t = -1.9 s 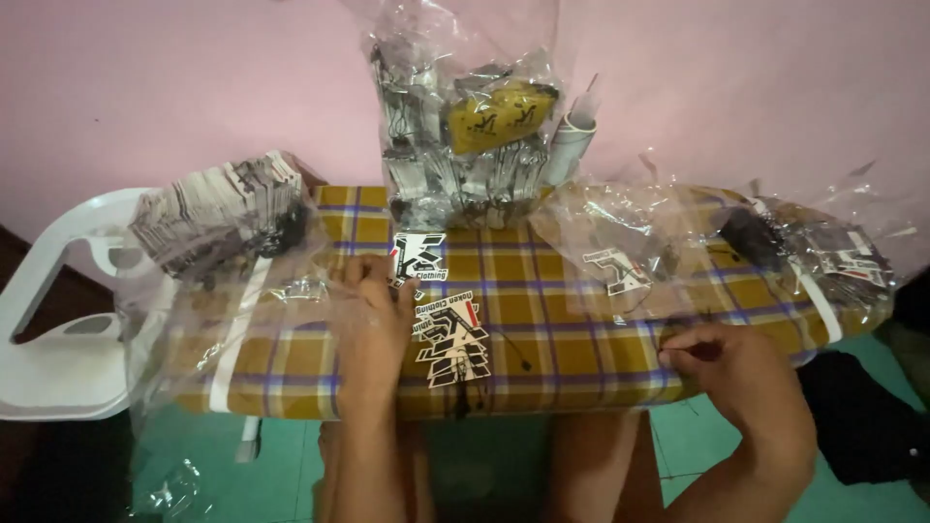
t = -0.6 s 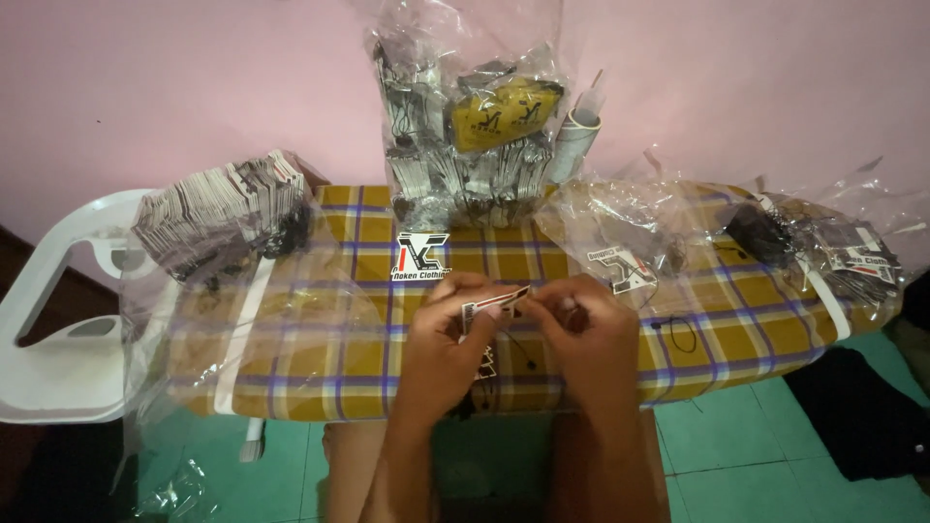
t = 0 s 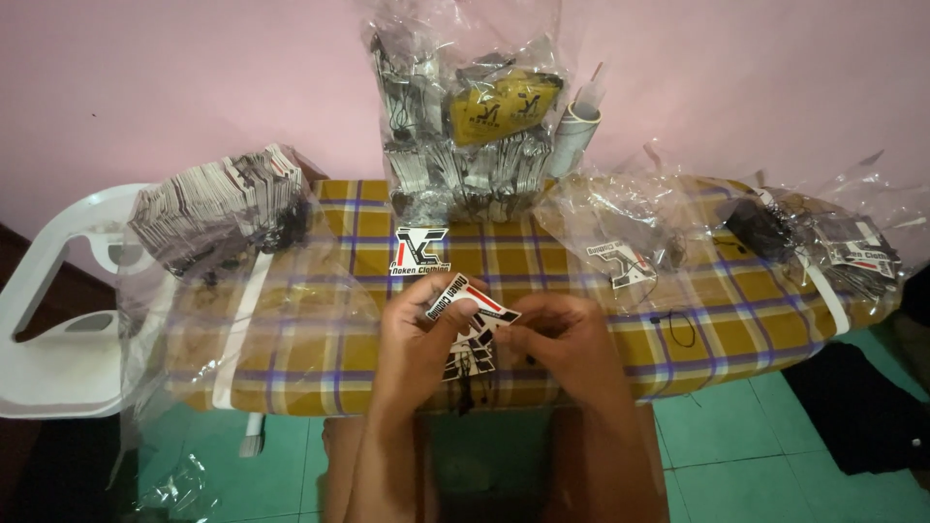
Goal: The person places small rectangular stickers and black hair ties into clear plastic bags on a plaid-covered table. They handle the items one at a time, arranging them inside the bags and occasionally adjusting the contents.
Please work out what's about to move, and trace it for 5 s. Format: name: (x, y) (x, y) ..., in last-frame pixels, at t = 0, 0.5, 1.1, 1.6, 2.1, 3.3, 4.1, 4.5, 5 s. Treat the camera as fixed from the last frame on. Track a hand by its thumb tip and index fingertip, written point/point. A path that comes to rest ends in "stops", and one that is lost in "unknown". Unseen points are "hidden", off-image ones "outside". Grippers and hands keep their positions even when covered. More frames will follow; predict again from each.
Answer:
die-cut logo tag: (474, 307) (449, 300) (458, 298) (452, 306) (451, 305) (448, 307) (449, 316) hidden hidden
bunch of strung logo tags: (468, 357) (468, 357) (468, 357) (445, 349) (435, 355) (434, 354) (436, 353) (430, 354) (442, 364)
black string loop: (498, 331) (499, 334) (471, 377) hidden hidden hidden hidden hidden hidden
left hand: (477, 303)/(478, 290) (452, 296)/(455, 276) (457, 295)/(441, 248) (448, 391)/(447, 321) (437, 388)/(444, 327) (442, 394)/(451, 320) (449, 389)/(450, 344) (443, 384)/(454, 340) (467, 420)/(468, 304)
right hand: (496, 337)/(502, 325) (513, 341)/(512, 332) (486, 395)/(481, 391) (498, 343)/(468, 320) (504, 332)/(462, 324) (497, 328)/(482, 313) (493, 328)/(466, 330) (462, 347)/(470, 286) (480, 355)/(471, 291)

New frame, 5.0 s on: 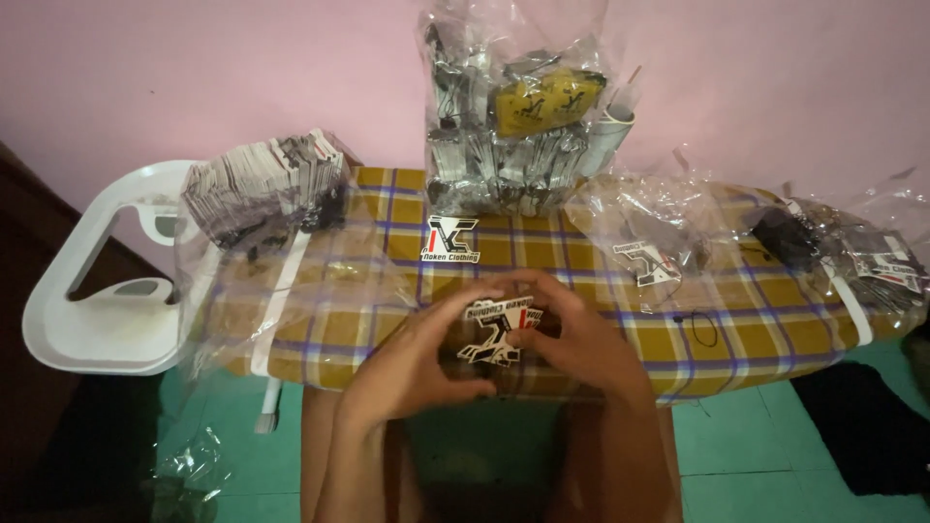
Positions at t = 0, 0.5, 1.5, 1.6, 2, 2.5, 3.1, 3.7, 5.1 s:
bunch of strung logo tags: (497, 330) (496, 363) (534, 404) (526, 403) (515, 428) (499, 415) (390, 413) (295, 279) hidden
clear bag with rows of tags: (276, 235) (276, 235) (276, 235) (276, 235) (276, 235) (276, 235) (272, 247) (297, 247) (309, 254)
left hand: (496, 399)/(504, 288) (516, 390)/(509, 366) (537, 410)/(573, 393) (539, 424)/(565, 396) (552, 466)/(554, 418) (322, 409)/(213, 365) (252, 358)/(248, 312) (344, 355)/(333, 308) (227, 280)/(250, 265)
right hand: (510, 340)/(503, 279) (507, 372)/(489, 327) (555, 367)/(515, 345) (532, 382)/(515, 386) (522, 421)/(515, 444) (522, 424)/(520, 470) (421, 421)/(435, 462) (391, 261)/(344, 255) (275, 290)/(261, 284)

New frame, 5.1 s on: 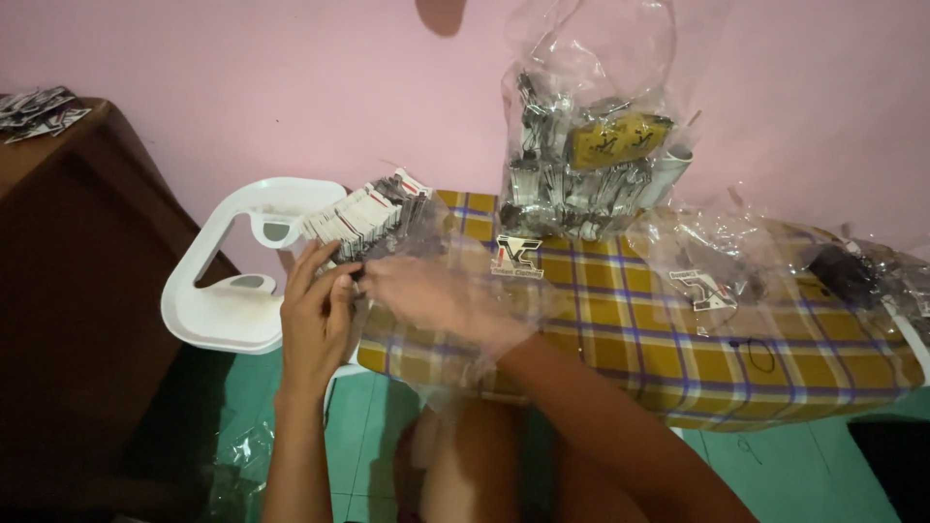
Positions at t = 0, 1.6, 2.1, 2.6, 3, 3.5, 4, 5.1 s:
small stack of logo tags: (519, 257) (519, 257) (521, 251) (525, 263) (572, 299) (571, 309) (582, 314) (592, 303)
left hand: (344, 274)/(360, 264) (567, 476)/(579, 480) (585, 334)/(568, 354) (555, 317)/(545, 303) (553, 303)/(535, 263) (566, 328)/(551, 278) (566, 316)/(559, 281) (564, 298)/(564, 248)
right hand: (368, 288)/(353, 284) (602, 357)/(605, 374) (533, 275)/(531, 242) (533, 296)/(534, 260) (580, 343)/(588, 288) (646, 333)/(641, 301) (799, 343)/(785, 335) (776, 327)/(764, 303)

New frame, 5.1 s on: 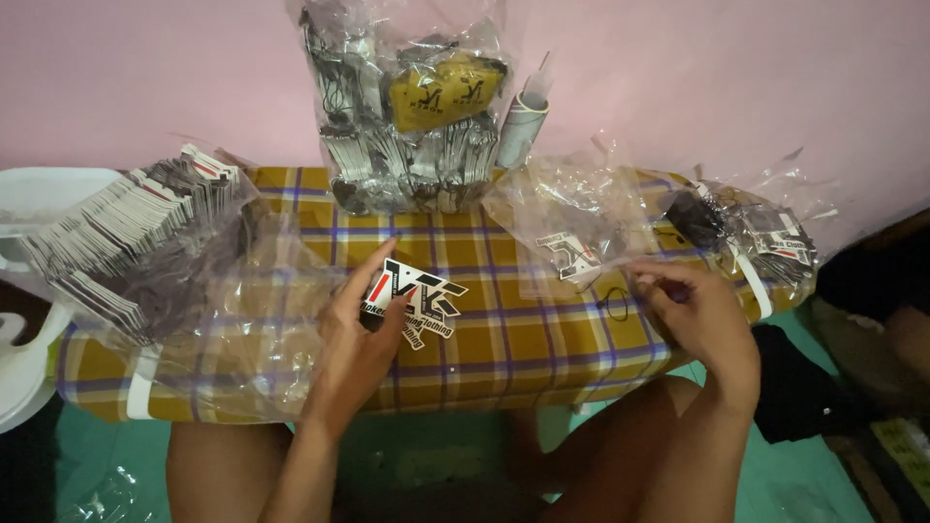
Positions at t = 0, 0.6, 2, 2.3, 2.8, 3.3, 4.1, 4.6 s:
die-cut logo tag: (413, 292) (405, 291) (422, 304) (424, 309) (421, 319) (455, 316) (480, 313) (487, 331)
black string loop: (616, 304) (637, 310) (446, 300) (445, 306) hidden hidden hidden hidden
left hand: (403, 300)/(398, 238) (400, 297)/(390, 266) (425, 316)/(427, 292) (426, 325)/(432, 298) (416, 317)/(428, 304) (469, 310)/(466, 271) (494, 307)/(490, 286) (516, 308)/(505, 303)
right hand: (635, 291)/(624, 267) (637, 313)/(636, 310) (443, 304)/(440, 300) (446, 310)/(447, 302) (433, 343)/(436, 321) (473, 354)/(478, 339) (530, 411)/(524, 414) (590, 311)/(594, 306)

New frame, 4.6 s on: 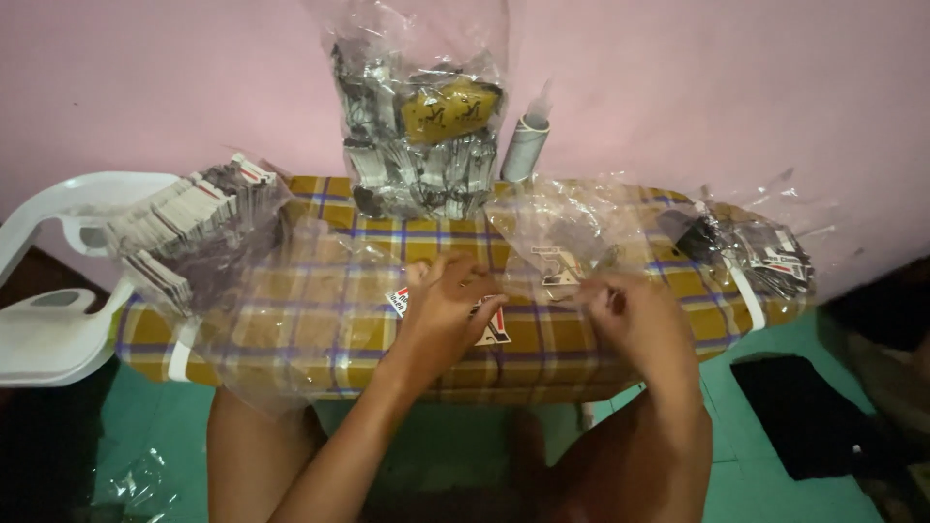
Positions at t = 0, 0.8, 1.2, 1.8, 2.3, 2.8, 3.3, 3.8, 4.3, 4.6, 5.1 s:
die-cut logo tag: hidden hidden hidden hidden hidden (437, 290) (426, 272) (437, 282) (439, 298) stops
black string loop: hidden hidden hidden hidden (551, 331) (525, 263) (469, 270) (461, 283) hidden hidden hidden
left hand: (508, 301)/(499, 297) (552, 283)/(551, 290) (564, 263)/(564, 264) (540, 250)/(546, 246) (458, 273)/(462, 265) (444, 297)/(426, 280) (426, 272)/(436, 265) (432, 278)/(448, 266) (444, 292)/(459, 267) (438, 281)/(440, 274) (426, 274)/(436, 279)
right hand: (578, 310)/(585, 306) (621, 267)/(629, 256) (634, 266)/(627, 253) (557, 287)/(541, 279) (534, 337)/(524, 322) (507, 297)/(506, 278) (474, 272)/(464, 266) (463, 286)/(460, 286) (459, 286)/(464, 290) (457, 281)/(455, 270) (446, 306)/(457, 301)

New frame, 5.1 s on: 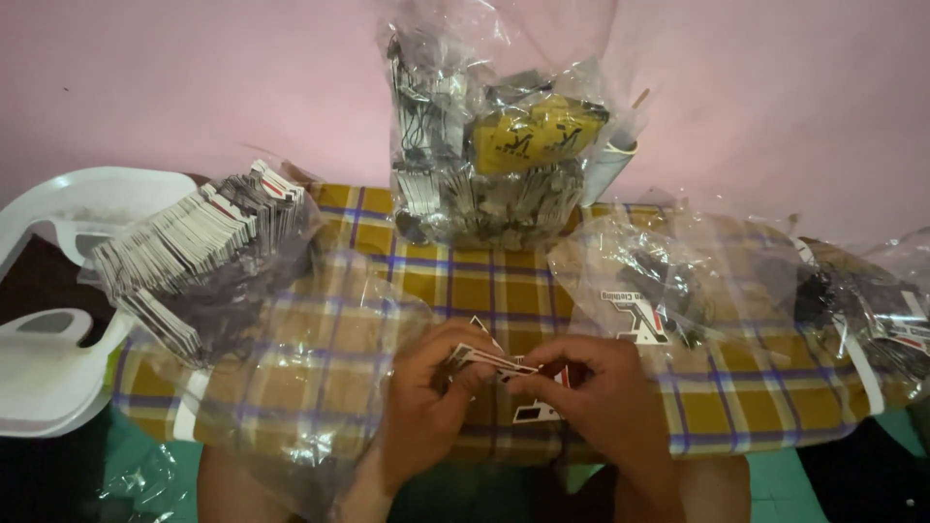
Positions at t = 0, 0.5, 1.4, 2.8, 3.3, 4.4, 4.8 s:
die-cut logo tag: (491, 362) (524, 375) (545, 379) (542, 370) stops
nearly empty clear plastic bag: (638, 288) (638, 288) (638, 288) (628, 315) (605, 337) (592, 349) (571, 341)
black string loop: hidden (566, 449) (573, 474) (573, 474) hidden hidden hidden
left hand: (492, 358)/(501, 355) (525, 404)/(517, 364) (548, 389)/(564, 356) (561, 312)/(548, 278) (588, 291)/(571, 286) (555, 284)/(553, 269) (525, 246)/(534, 235)
right hand: (506, 381)/(518, 372) (557, 415)/(560, 404) (589, 504)/(571, 456) (700, 358)/(716, 348) (666, 338)/(688, 313) (670, 309)/(659, 318) (665, 321)/(655, 335)

